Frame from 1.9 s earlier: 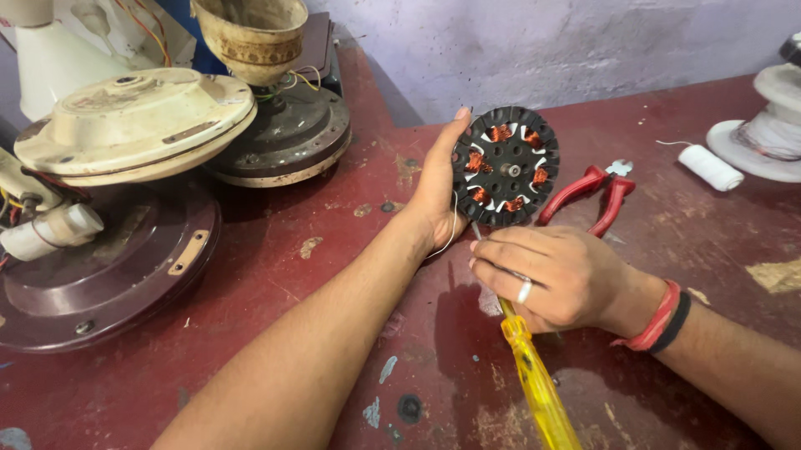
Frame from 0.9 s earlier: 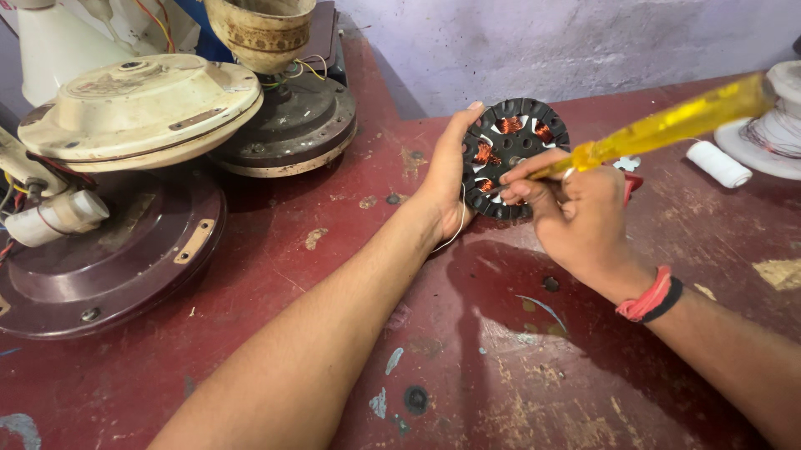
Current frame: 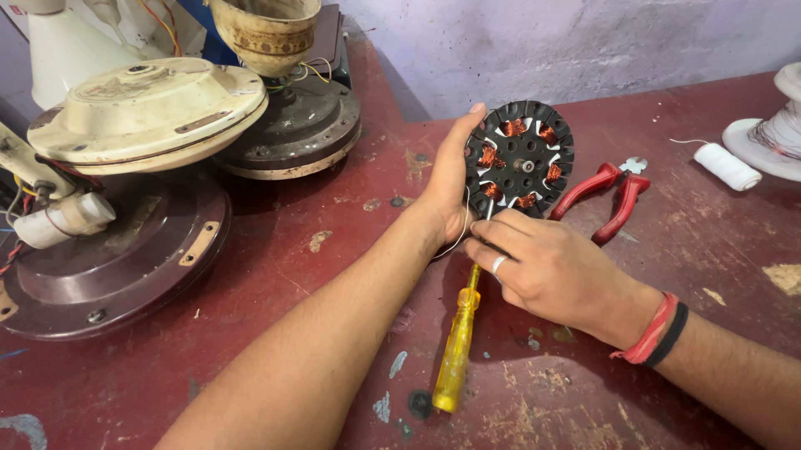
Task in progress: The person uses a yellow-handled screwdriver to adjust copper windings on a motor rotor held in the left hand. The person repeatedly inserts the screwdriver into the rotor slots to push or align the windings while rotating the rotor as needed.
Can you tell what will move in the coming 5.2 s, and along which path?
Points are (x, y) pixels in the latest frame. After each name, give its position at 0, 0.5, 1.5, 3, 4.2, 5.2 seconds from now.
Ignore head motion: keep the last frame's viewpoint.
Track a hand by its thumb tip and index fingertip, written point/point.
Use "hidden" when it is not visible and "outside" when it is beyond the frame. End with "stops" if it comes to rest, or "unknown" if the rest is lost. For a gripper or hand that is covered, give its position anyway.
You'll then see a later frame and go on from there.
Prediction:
yellow-handled screwdriver: (467, 306) (516, 243) (623, 165) (486, 25) (489, 39) (562, 88)
left hand: (479, 106)/(519, 132) (479, 110)/(515, 135) (470, 107)/(514, 126) (487, 107)/(526, 123) (488, 118)/(516, 130) (479, 142)/(497, 139)
right hand: (499, 269)/(469, 246) (499, 228)/(490, 206) (544, 203)/(542, 191) (481, 80)/(486, 89) (486, 99)/(481, 117) (548, 125)/(551, 135)

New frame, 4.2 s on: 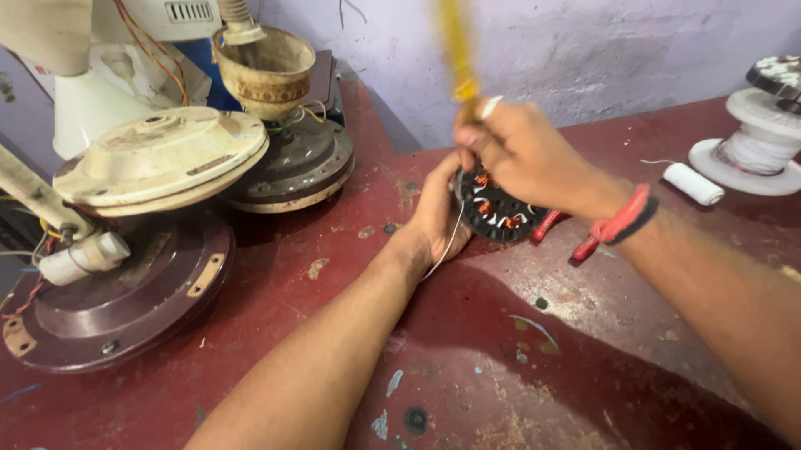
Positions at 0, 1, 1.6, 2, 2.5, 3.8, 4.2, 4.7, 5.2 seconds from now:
yellow-handled screwdriver: (464, 81) (536, 119) (525, 124) (536, 120) (645, 76) (640, 105) (628, 85) (633, 100) (632, 103)
left hand: (471, 148)/(498, 158) (464, 171)/(481, 167) (470, 172)/(482, 168) (464, 157)/(482, 163) (468, 154)/(483, 161) stops
right hand: (465, 133)/(462, 149) (526, 153)/(530, 161) (521, 162)/(527, 173) (526, 151)/(533, 167) (587, 94)/(561, 121) (569, 114)/(559, 130) (555, 115)/(546, 135) stops

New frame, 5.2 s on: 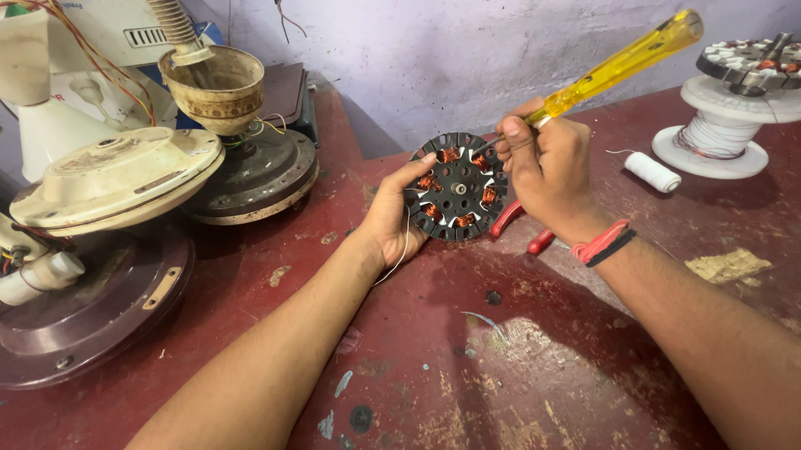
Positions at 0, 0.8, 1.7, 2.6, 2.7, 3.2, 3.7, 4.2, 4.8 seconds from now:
yellow-handled screwdriver: (576, 95) (601, 124) (566, 137) (582, 128) (582, 115) (573, 123) (579, 120) (572, 120) (580, 120)
right hand: (507, 115)/(503, 134) (530, 124)/(518, 142) (498, 135)/(503, 142) (510, 134)/(504, 144) (511, 126)/(506, 139) (504, 130)/(501, 138) (505, 128)/(504, 140) (499, 129)/(500, 142) (514, 120)/(509, 130)

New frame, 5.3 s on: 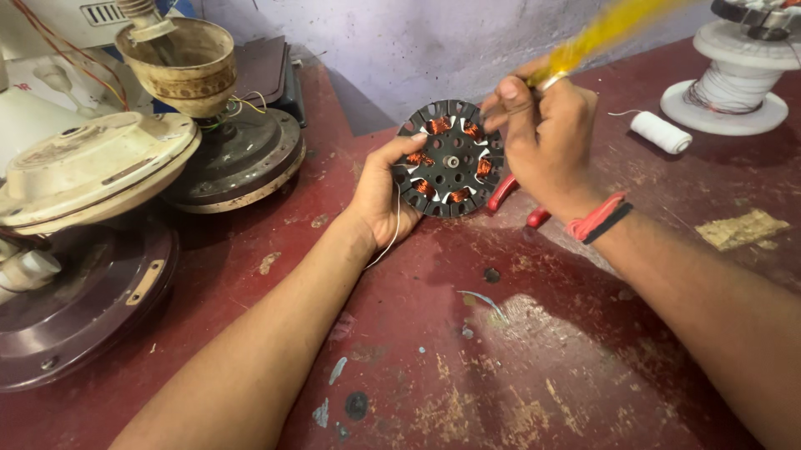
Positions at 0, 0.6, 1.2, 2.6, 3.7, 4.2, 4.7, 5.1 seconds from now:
yellow-handled screwdriver: (569, 56) (568, 74) (551, 110) (577, 105) (576, 121) (575, 98) (571, 91) (583, 95)
right hand: (501, 73)/(498, 93) (496, 86)/(492, 105) (486, 109)/(486, 117) (503, 103)/(502, 112) (501, 110)/(499, 114) (499, 101)/(499, 107) (497, 96)/(499, 118) (506, 95)/(505, 106)

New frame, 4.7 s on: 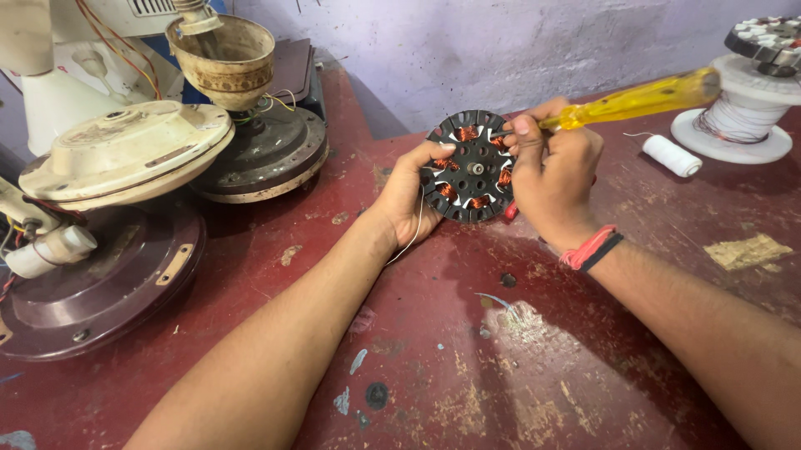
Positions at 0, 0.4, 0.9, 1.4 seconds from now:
yellow-handled screwdriver: (591, 114) (602, 118) (550, 133) (551, 122)
right hand: (519, 114)/(519, 135) (528, 113)/(525, 123) (501, 128)/(501, 135) (502, 126)/(503, 134)

